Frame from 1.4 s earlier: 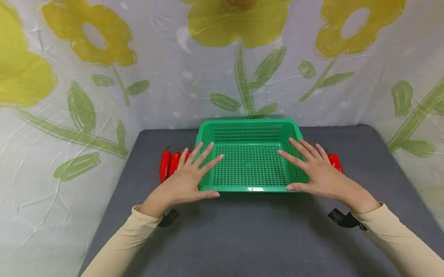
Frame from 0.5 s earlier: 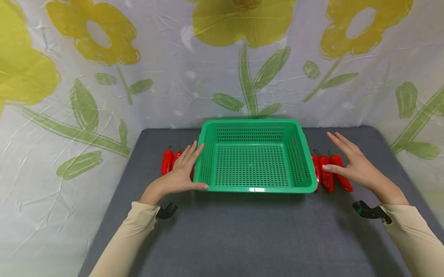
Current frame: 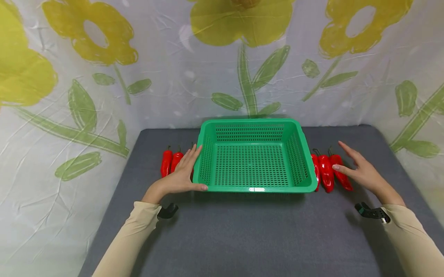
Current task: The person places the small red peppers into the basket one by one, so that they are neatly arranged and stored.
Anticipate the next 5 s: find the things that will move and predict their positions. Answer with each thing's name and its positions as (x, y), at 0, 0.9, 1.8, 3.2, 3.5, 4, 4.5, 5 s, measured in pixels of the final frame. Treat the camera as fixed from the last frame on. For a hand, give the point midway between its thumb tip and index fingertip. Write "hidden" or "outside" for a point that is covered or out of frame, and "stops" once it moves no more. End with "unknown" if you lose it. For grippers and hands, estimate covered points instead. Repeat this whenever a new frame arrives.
small red pepper: (341, 172) (341, 172) (341, 170) (343, 168) (344, 163) (338, 155) (327, 146) (307, 142)
right hand: (331, 154) (331, 161) (330, 161) (334, 158) (335, 152) (329, 142) (319, 133) (297, 129)

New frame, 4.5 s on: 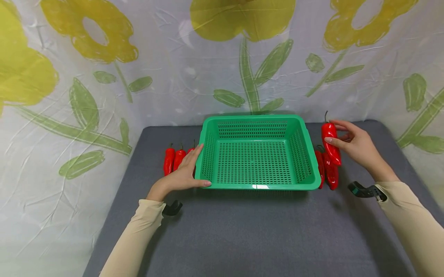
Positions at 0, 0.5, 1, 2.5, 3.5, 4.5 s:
small red pepper: (331, 143) (311, 139) (291, 139) (235, 146) (224, 154) (220, 160)
right hand: (323, 130) (300, 126) (280, 126) (227, 134) (216, 144) (215, 150)

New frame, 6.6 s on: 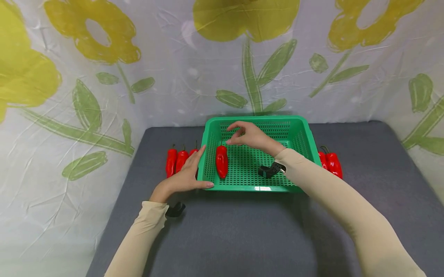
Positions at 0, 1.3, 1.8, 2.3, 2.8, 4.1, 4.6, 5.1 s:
right hand: (223, 137) (318, 130) (328, 148) (329, 158) stops

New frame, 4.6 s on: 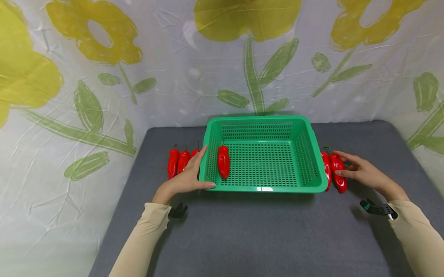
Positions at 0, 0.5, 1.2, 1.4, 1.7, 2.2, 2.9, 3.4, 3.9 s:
small red pepper: (339, 172) (339, 172) (343, 164) (343, 160) (342, 153) (329, 142) (306, 136) (290, 136) (274, 138)
right hand: (329, 162) (332, 161) (337, 152) (336, 148) (335, 141) (324, 130) (301, 123) (284, 123) (267, 126)

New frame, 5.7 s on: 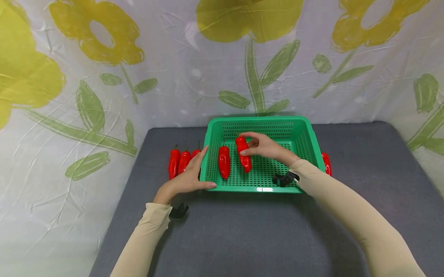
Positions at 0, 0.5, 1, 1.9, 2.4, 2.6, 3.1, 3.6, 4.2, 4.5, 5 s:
small red pepper: (244, 155) (241, 158) (239, 160) (237, 162) stops
right hand: (236, 144) (232, 148) (232, 149) (229, 152) (229, 153) (229, 152) (229, 151) (229, 150) (230, 150) (230, 149) (236, 143)

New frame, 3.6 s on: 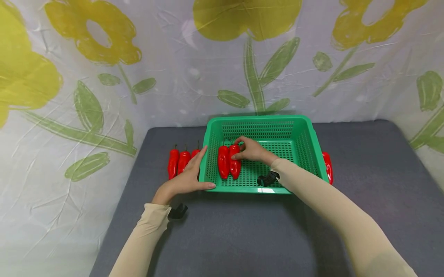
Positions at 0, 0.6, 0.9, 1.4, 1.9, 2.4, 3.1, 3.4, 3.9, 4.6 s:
right hand: (229, 150) (229, 150) (230, 149) (236, 142) (261, 129) (298, 122) (324, 139) (322, 152) (319, 158) (321, 158)

